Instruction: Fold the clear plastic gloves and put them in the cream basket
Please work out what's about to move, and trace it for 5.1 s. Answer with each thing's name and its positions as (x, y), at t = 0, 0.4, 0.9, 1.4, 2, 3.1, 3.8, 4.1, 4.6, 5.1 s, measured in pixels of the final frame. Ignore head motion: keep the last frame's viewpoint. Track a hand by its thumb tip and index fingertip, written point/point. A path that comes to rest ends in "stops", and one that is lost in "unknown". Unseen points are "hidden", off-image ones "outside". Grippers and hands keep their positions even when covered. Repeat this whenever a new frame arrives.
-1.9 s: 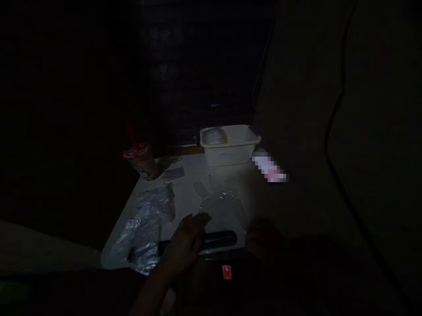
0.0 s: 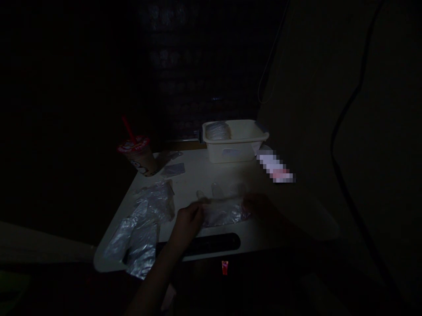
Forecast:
clear plastic glove: (223, 209) (220, 203) (225, 203) (218, 204) (226, 204) (221, 205) (221, 199) (225, 206) (223, 203) (222, 199)
left hand: (203, 207)/(207, 211) (195, 205)/(196, 196) (219, 213)/(213, 196) (220, 215)/(209, 197) (217, 215)/(212, 194) (211, 192)/(215, 196) (209, 197)/(210, 196) (205, 201)/(209, 203) (214, 207)/(216, 192) (214, 211)/(216, 193)
right hand: (242, 201)/(245, 212) (239, 200)/(243, 210) (244, 198)/(242, 200) (222, 209)/(220, 192) (240, 194)/(237, 183) (234, 197)/(235, 202) (242, 194)/(238, 194) (241, 194)/(242, 198) (231, 194)/(223, 184) (210, 207)/(210, 191)

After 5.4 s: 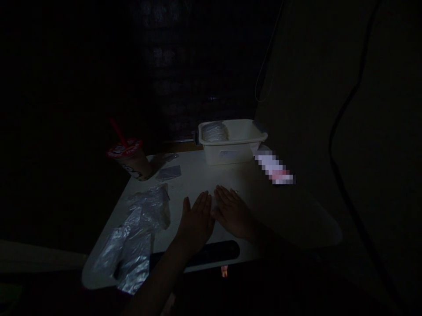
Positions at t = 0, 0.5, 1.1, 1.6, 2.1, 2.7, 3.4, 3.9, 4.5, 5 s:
clear plastic glove: (214, 205) (225, 205) (223, 206) (226, 207) (216, 191) (219, 167) (221, 174) (220, 175) (221, 181) (217, 183)
right hand: (212, 212)/(212, 194) (241, 199)/(239, 187) (232, 205)/(233, 190) (230, 191)/(232, 192) (222, 172)/(221, 168) (224, 171)/(227, 177) (230, 172)/(226, 176) (230, 173)/(226, 175) (236, 171)/(228, 169) (214, 191)/(215, 175)

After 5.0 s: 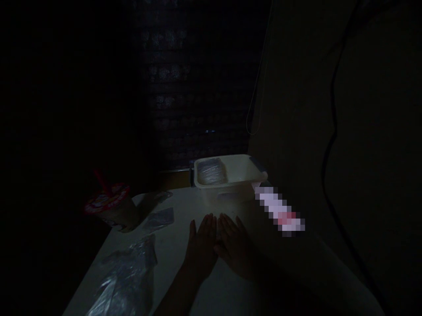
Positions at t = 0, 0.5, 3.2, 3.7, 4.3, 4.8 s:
clear plastic glove: (218, 232) hidden (211, 166) hidden hidden hidden
left hand: (215, 239)/(218, 221) (218, 240)/(219, 222) (202, 220)/(201, 210) (201, 220)/(201, 211) (190, 211)/(191, 205) (164, 223)/(163, 226)
right hand: (215, 246)/(215, 222) (216, 245)/(215, 223) (210, 155)/(213, 156) (224, 159)/(219, 156) (241, 212)/(234, 211) (242, 210)/(235, 211)

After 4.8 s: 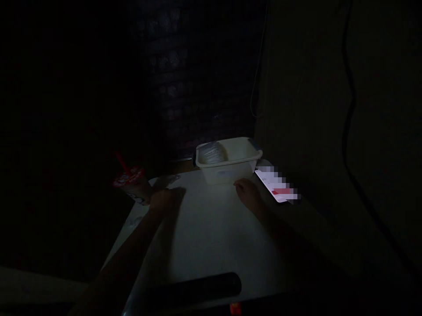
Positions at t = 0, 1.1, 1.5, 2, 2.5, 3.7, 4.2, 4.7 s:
clear plastic glove: hidden (208, 224) (216, 228) (223, 227) (225, 228) (218, 218) (218, 221) (213, 220)
left hand: (173, 198)/(173, 201) (204, 215)/(202, 208) (209, 217)/(211, 210) (202, 222)/(203, 222) (204, 228)/(209, 221) (181, 217)/(185, 220) (213, 239)/(218, 225) (220, 257)/(223, 234)
right hand: (239, 186)/(233, 187) (216, 207)/(212, 207) (217, 216)/(216, 217) (233, 208)/(235, 217) (239, 212)/(236, 215) (247, 210)/(255, 218) (246, 205)/(246, 195) (236, 212)/(237, 213)

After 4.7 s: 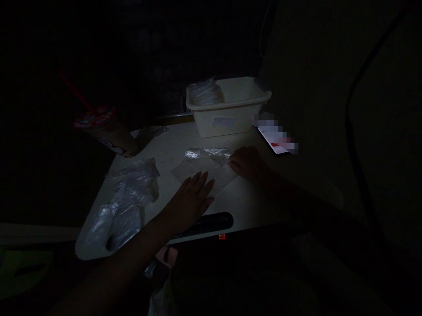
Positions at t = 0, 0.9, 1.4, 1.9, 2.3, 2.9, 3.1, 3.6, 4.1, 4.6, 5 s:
clear plastic glove: (206, 170) (205, 177) (203, 178) (204, 178) (203, 185) (207, 183) (205, 185) (206, 186) (206, 185) (209, 181) (211, 180)
left hand: (212, 202)/(215, 182) (219, 223)/(217, 195) (217, 216)/(217, 192) (219, 217)/(213, 191) (179, 184)/(175, 166) (199, 191)/(193, 174) (195, 171)/(193, 157) (197, 160)/(197, 161) (191, 148)/(191, 141) (214, 194)/(220, 178) (224, 215)/(222, 191)
right hand: (230, 163)/(231, 165) (222, 193)/(213, 176) (225, 198)/(213, 183) (223, 182)/(218, 167) (224, 197)/(217, 178) (219, 204)/(211, 184) unknown

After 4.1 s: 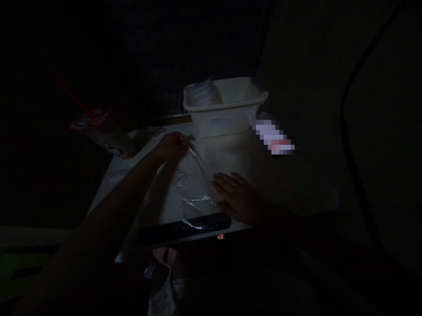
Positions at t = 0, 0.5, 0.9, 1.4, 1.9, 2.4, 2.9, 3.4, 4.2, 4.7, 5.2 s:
clear plastic glove: (204, 186) (207, 181) (209, 181) (204, 182) (202, 180) (202, 177) (200, 173) (204, 180) (202, 181) (204, 180) (200, 187)
left hand: (188, 149)/(188, 142) (212, 194)/(217, 179) (222, 215)/(220, 192) (221, 216)/(221, 192) (222, 218)/(221, 193) (223, 217)/(221, 193) (207, 206)/(209, 185) (234, 213)/(239, 203) (239, 212)/(232, 193) (228, 218)/(230, 199) (189, 235)/(194, 215)
right hand: (218, 207)/(210, 185) (217, 206)/(210, 186) (233, 185)/(230, 167) (189, 176)/(184, 165) (186, 157)/(183, 149) (184, 141)/(178, 137) (237, 150)/(236, 152) (232, 150)/(232, 154) (219, 157)/(218, 149) (232, 155)/(229, 149) (172, 175)/(169, 169)

